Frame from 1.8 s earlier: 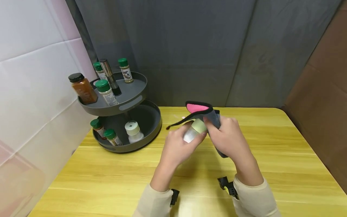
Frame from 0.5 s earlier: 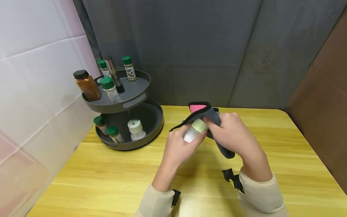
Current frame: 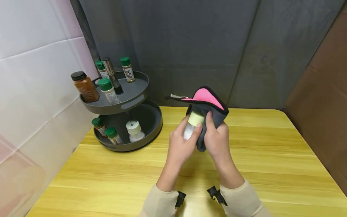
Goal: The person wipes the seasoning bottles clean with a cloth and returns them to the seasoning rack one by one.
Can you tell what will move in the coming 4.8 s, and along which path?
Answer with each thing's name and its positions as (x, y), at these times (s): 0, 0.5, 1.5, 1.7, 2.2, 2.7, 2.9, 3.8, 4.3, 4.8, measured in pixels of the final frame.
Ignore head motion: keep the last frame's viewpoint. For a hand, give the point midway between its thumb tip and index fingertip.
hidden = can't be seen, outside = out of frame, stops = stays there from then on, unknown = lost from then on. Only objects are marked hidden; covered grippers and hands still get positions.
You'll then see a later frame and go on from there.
seasoning shaker with pale green cap: (192, 127) (187, 123) (188, 124) (193, 125) (193, 127) (191, 124) (194, 124) (190, 124) stops
gray and pink cloth: (207, 112) (200, 138) (201, 134) (207, 120) (208, 123) (206, 127) (211, 118) (204, 127) (203, 131) (201, 133)
right hand: (196, 115) (190, 125) (191, 123) (195, 118) (196, 118) (195, 118) (198, 116) (192, 118) (194, 119) (191, 123)

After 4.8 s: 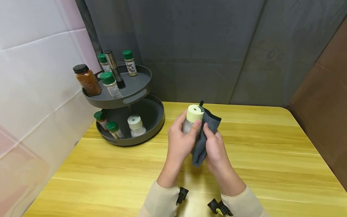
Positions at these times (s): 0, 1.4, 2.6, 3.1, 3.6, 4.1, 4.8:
gray and pink cloth: (204, 130) (212, 115) (210, 119) (212, 117) (209, 123) (205, 128) (208, 117)
right hand: (194, 119) (201, 113) (200, 115) (202, 113) (199, 117) (194, 123) (195, 116)

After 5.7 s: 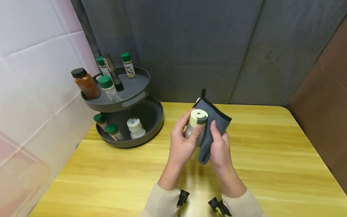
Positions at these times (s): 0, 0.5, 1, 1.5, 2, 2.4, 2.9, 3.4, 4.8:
gray and pink cloth: (210, 125) (209, 131) (207, 139) (203, 134) (209, 125) (211, 115) (212, 116) (210, 121) (207, 129)
right hand: (200, 120) (199, 122) (196, 127) (193, 126) (199, 121) (201, 115) (199, 115) (198, 117) (195, 124)

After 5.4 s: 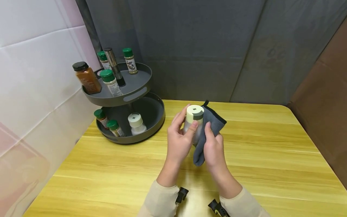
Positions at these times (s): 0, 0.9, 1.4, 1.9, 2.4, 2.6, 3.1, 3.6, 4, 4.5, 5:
seasoning shaker with pale green cap: (193, 122) (198, 124) (197, 126) (195, 124) (195, 121) (199, 123) (194, 119) (193, 120) (196, 123) (199, 122) (201, 115)
gray and pink cloth: (207, 128) (214, 118) (208, 131) (206, 138) (206, 130) (212, 121) (205, 137) (204, 131) (212, 111) (214, 109) (215, 112)
left hand: (188, 113) (191, 115) (190, 116) (189, 115) (189, 113) (193, 114) (188, 110) (188, 110) (191, 115) (192, 113) (195, 105)
right hand: (196, 120) (201, 114) (197, 116) (196, 121) (197, 122) (201, 114) (195, 122) (194, 122) (198, 116) (200, 111) (204, 109)

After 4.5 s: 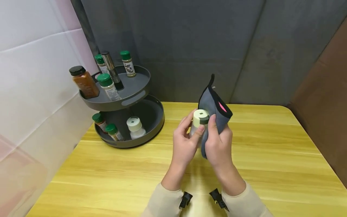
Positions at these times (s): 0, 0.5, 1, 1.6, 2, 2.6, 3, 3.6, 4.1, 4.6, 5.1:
seasoning shaker with pale green cap: (199, 125) (201, 118) (204, 119) (206, 121) (199, 121) (194, 129) (193, 131) (193, 130) (190, 129) (189, 129) (192, 128)
gray and pink cloth: (214, 112) (215, 115) (221, 115) (222, 115) (211, 128) (208, 132) (206, 137) (205, 136) (203, 136) (202, 135) (205, 133)
left hand: (192, 116) (195, 108) (198, 109) (199, 110) (193, 112) (187, 118) (186, 122) (186, 121) stops
right hand: (200, 114) (204, 113) (208, 111) (210, 110) (202, 118) (196, 124) (195, 127) stops

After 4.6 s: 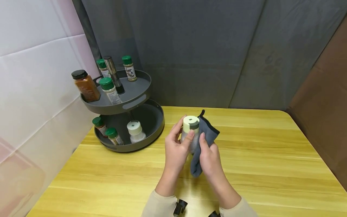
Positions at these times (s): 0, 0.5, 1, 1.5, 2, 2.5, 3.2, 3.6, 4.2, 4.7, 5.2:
seasoning shaker with pale green cap: (190, 133) (193, 131) (194, 132) (194, 133) (194, 133) (198, 134) (194, 133) (197, 133) stops
gray and pink cloth: (202, 139) (205, 136) (208, 133) (209, 130) (209, 126) (211, 126) (208, 129) (211, 130) (212, 120) (213, 124) (211, 129)
left hand: (184, 123) (186, 122) (187, 122) (187, 123) (187, 124) (190, 124) (188, 123) (189, 125) stops
right hand: (191, 132) (193, 130) (195, 130) (196, 129) (195, 124) (197, 122) (195, 126) (199, 124) (200, 121) (201, 121) (198, 122)

